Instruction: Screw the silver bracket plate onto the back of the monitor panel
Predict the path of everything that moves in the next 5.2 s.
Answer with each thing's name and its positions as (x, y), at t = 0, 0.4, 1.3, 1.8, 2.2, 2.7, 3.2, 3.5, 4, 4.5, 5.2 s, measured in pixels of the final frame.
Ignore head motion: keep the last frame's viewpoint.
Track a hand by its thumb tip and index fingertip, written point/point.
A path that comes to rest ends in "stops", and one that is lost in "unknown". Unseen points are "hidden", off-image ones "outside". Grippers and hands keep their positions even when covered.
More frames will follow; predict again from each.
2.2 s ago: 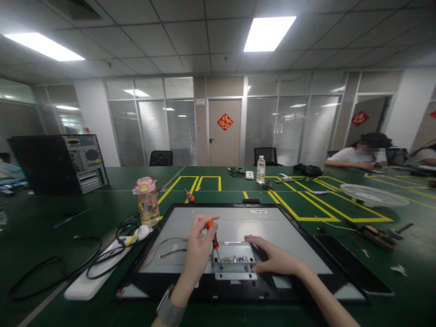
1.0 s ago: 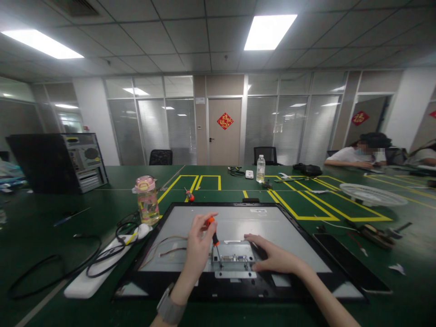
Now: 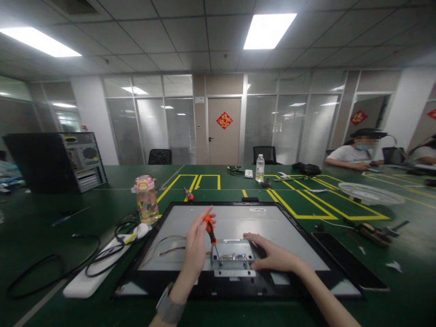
left hand: (206, 219)/(212, 210) (209, 221)/(216, 215) (208, 220)/(211, 209) (207, 220)/(212, 210) (206, 221)/(214, 213) (209, 222)/(215, 212) (213, 223)/(216, 214) (207, 221)/(214, 213) (220, 229)/(224, 218) stops

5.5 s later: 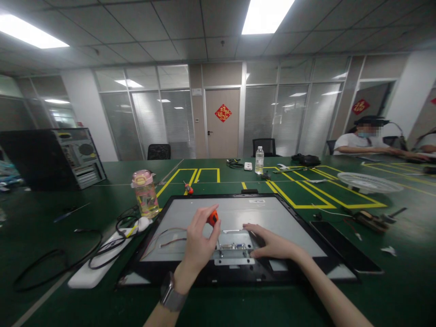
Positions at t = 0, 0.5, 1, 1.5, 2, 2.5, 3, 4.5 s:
orange and black screwdriver: (215, 228) (225, 228) (229, 230) (235, 232) (237, 232) (242, 230) (238, 231) (237, 232)
left hand: (216, 221)/(218, 207) (222, 219)/(216, 210) (228, 223)/(221, 212) (233, 228)/(231, 215) (233, 224)/(236, 211) (239, 216)/(246, 208) (238, 217)/(241, 207) (235, 220)/(241, 209)

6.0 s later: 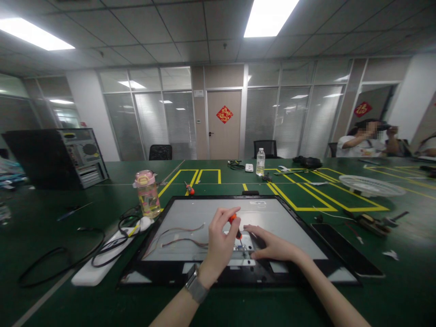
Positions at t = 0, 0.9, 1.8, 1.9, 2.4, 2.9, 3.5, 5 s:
left hand: (236, 218)/(240, 210) (233, 217)/(237, 204) (240, 221)/(242, 210) (238, 221)/(241, 207) (235, 217)/(238, 204) (244, 226)/(245, 210) (236, 222)/(240, 204) (239, 221)/(242, 209)

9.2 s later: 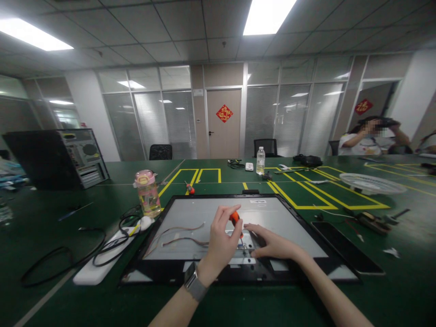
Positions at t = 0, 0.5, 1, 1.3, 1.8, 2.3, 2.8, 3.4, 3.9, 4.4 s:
orange and black screwdriver: (239, 231) (241, 231) (239, 232) (240, 232) (240, 231) (240, 232) (241, 231) (240, 233) (239, 230) (219, 204)
left hand: (237, 220)/(241, 208) (237, 221)/(242, 206) (239, 221)/(240, 208) (238, 221)/(243, 207) (236, 218)/(242, 205) (239, 221)/(243, 208) (241, 222)/(244, 208) (240, 221)/(245, 210) (238, 220)/(240, 204) (216, 203)/(207, 200)

